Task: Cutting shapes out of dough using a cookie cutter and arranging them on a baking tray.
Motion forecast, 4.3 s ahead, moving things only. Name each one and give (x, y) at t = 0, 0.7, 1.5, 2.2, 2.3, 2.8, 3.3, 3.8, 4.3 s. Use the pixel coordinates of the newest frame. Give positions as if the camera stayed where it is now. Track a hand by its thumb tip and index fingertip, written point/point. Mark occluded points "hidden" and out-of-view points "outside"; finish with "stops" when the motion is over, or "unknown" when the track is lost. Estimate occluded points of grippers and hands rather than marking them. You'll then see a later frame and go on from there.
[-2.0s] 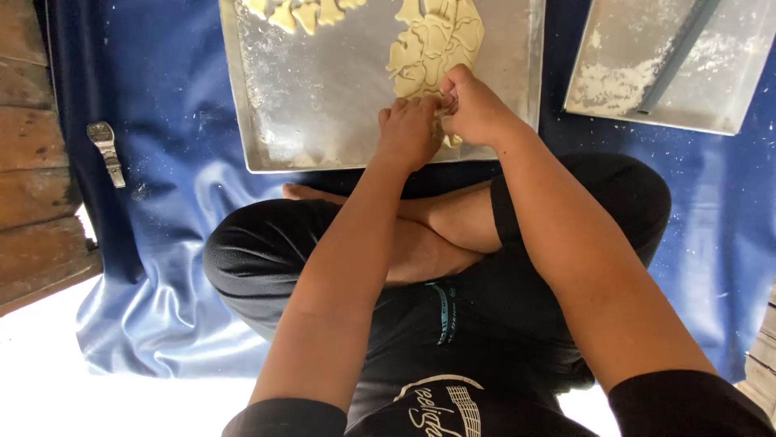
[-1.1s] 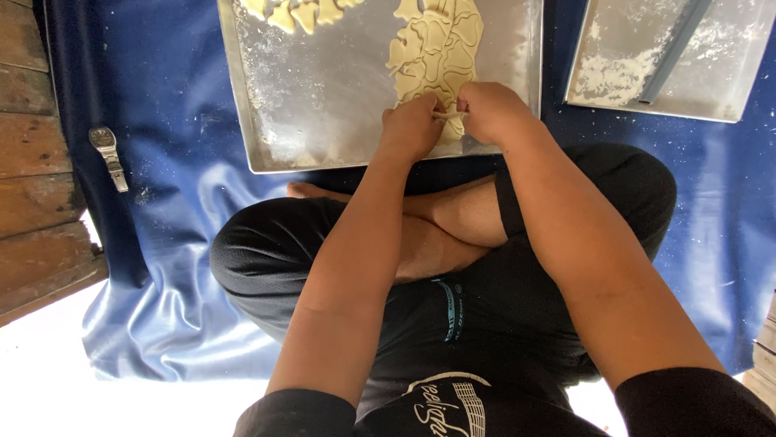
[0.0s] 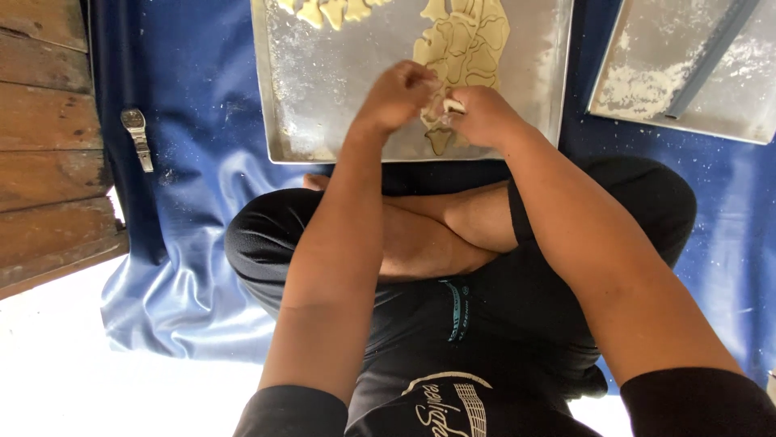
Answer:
wad of pale dough trimmings: (451, 107) (459, 103) (464, 99) (454, 109) (451, 110) (467, 96) (471, 82) (466, 79) (446, 81)
left hand: (432, 90)/(432, 80) (420, 115)/(416, 123) (419, 109)/(414, 99) (429, 107)/(419, 106) (425, 104)/(417, 107) (424, 96)/(421, 92) (436, 99)/(440, 88) (436, 93)/(439, 85) (437, 85)/(439, 79)
right hand: (451, 121)/(439, 115) (453, 112)/(447, 109) (458, 109)/(459, 104) (456, 118)/(457, 102) (459, 120)/(458, 106) (468, 106)/(468, 90) (477, 88)/(462, 89) (464, 89)/(460, 78) (446, 96)/(444, 81)

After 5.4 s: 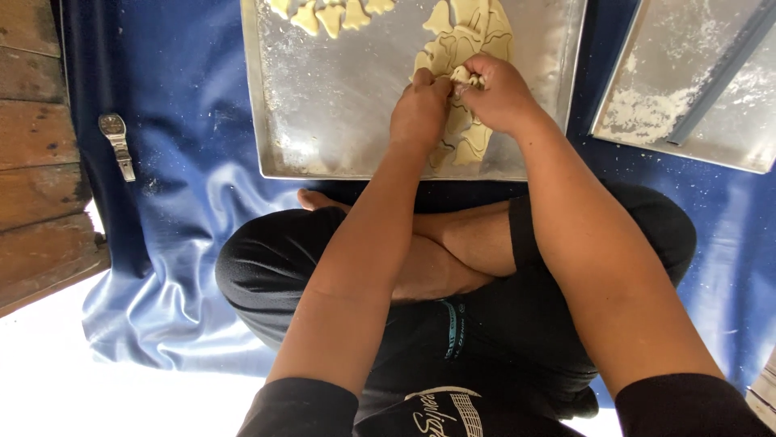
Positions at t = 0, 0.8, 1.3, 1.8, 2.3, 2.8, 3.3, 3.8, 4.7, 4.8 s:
wad of pale dough trimmings: (467, 78) (470, 77) (461, 87) (463, 73) (473, 64) (455, 73) (479, 50) (481, 50) (503, 31) (501, 29)
left hand: (445, 99)/(446, 91) (442, 95)/(445, 90) (445, 86)/(446, 82) (440, 83)/(440, 76) (432, 78)/(436, 65) (432, 72)/(435, 55) (440, 93)/(448, 66) (432, 73)/(435, 61) (412, 45)/(417, 44) (415, 43)/(419, 43)
right hand: (464, 91)/(462, 75) (468, 90)/(464, 86) (453, 106)/(463, 88) (465, 86)/(464, 68) (473, 72)/(470, 59) (449, 89)/(458, 72) (476, 68)/(475, 39) (475, 66)/(472, 46) (496, 45)/(498, 16) (496, 46)/(493, 16)

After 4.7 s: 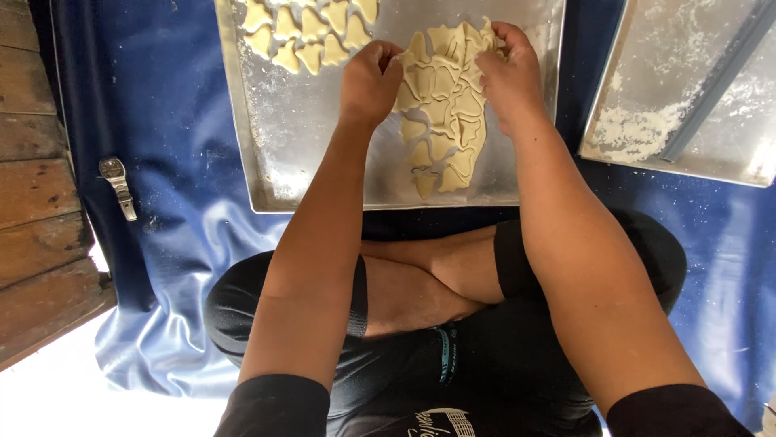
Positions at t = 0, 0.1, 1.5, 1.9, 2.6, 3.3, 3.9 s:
wad of pale dough trimmings: (490, 44) (487, 43) (493, 46) (475, 70) (453, 79) (451, 76) (464, 66)
left hand: (396, 62)/(401, 59) (398, 60)/(403, 59) (413, 77)/(408, 74) (422, 73)/(416, 72) (416, 72)/(421, 66) (433, 94)/(437, 85) (423, 66)/(422, 60)
right hand: (483, 60)/(484, 28) (483, 61)/(479, 28) (477, 57)/(484, 46) (461, 93)/(469, 75) (457, 93)/(452, 80) (454, 89)/(449, 74) (460, 82)/(459, 63)

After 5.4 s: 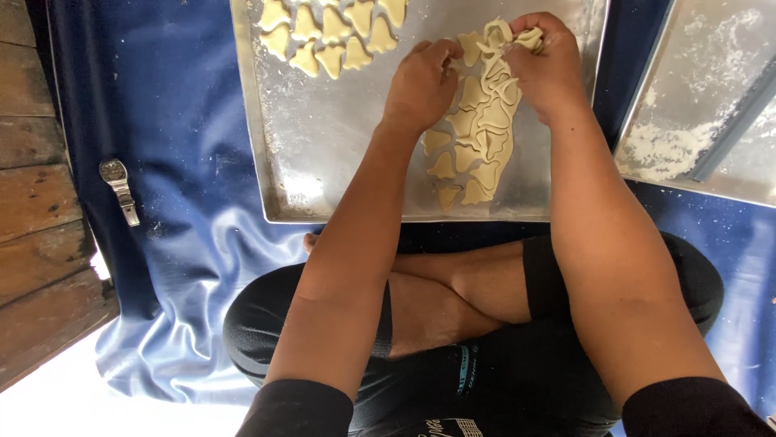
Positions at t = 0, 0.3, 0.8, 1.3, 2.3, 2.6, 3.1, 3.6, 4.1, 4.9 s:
wad of pale dough trimmings: (524, 40) (527, 45) (536, 41) (543, 41) (547, 51) (550, 61) (555, 40) (560, 37) (566, 40) (567, 36)
left hand: (447, 73)/(457, 55) (490, 82)/(477, 68) (490, 67)/(483, 63) (486, 59)/(494, 48) (476, 69)/(482, 50) (476, 74)/(482, 55) (427, 185)/(422, 150) (458, 212)/(449, 167) (457, 220)/(449, 168) (465, 227)/(457, 174)
right hand: (513, 55)/(511, 32) (512, 55)/(510, 40) (524, 51)/(521, 42) (530, 58)/(535, 31) (547, 72)/(548, 43) (554, 68)/(552, 53) (559, 55)/(552, 36) (557, 56)/(556, 39) (558, 57)/(557, 46) (544, 58)/(556, 49)

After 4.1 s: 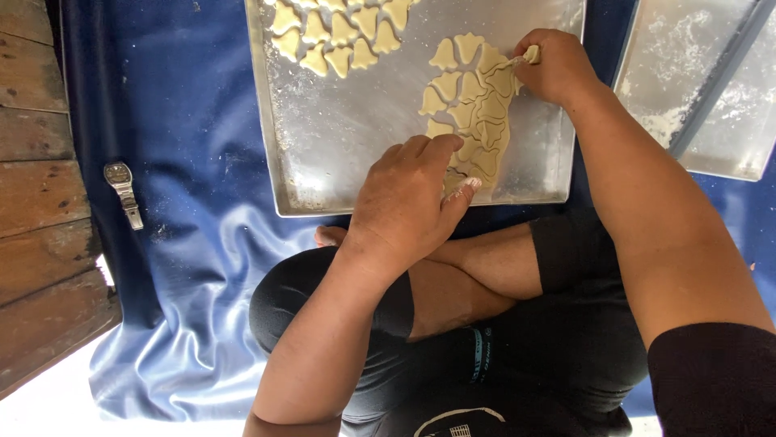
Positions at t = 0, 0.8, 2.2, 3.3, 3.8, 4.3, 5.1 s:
wad of pale dough trimmings: (529, 55) (529, 52) (525, 78) (538, 54) (543, 63) (533, 89) (535, 98)
left hand: (463, 186)/(453, 141) (470, 194)/(459, 148) (480, 199)/(465, 157) (481, 204)/(465, 161) (479, 203)/(460, 166) (466, 191)/(450, 148) (452, 175)/(428, 127)
right hand: (523, 69)/(521, 60) (511, 71)/(521, 63) (523, 90)/(520, 79) (534, 61)/(541, 54) (540, 74)/(554, 61) (541, 104)/(533, 80) (523, 114)/(536, 108)

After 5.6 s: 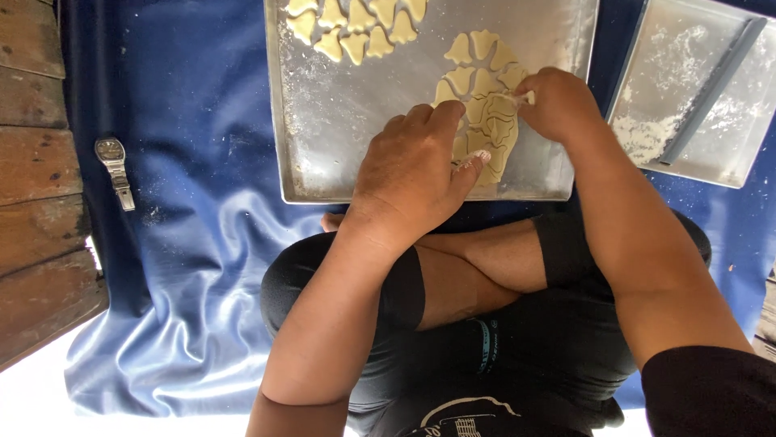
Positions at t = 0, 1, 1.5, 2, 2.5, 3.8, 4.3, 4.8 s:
wad of pale dough trimmings: (525, 98) (504, 94) (513, 86) (509, 97) (508, 85) (494, 86) (481, 93) (514, 89)
right hand: (521, 107)/(523, 98) (504, 103)/(505, 97) (503, 102)/(498, 89) (502, 112)/(500, 103) (498, 98)/(490, 89) (491, 100)/(487, 94) (485, 101)/(482, 92) (501, 98)/(501, 97)

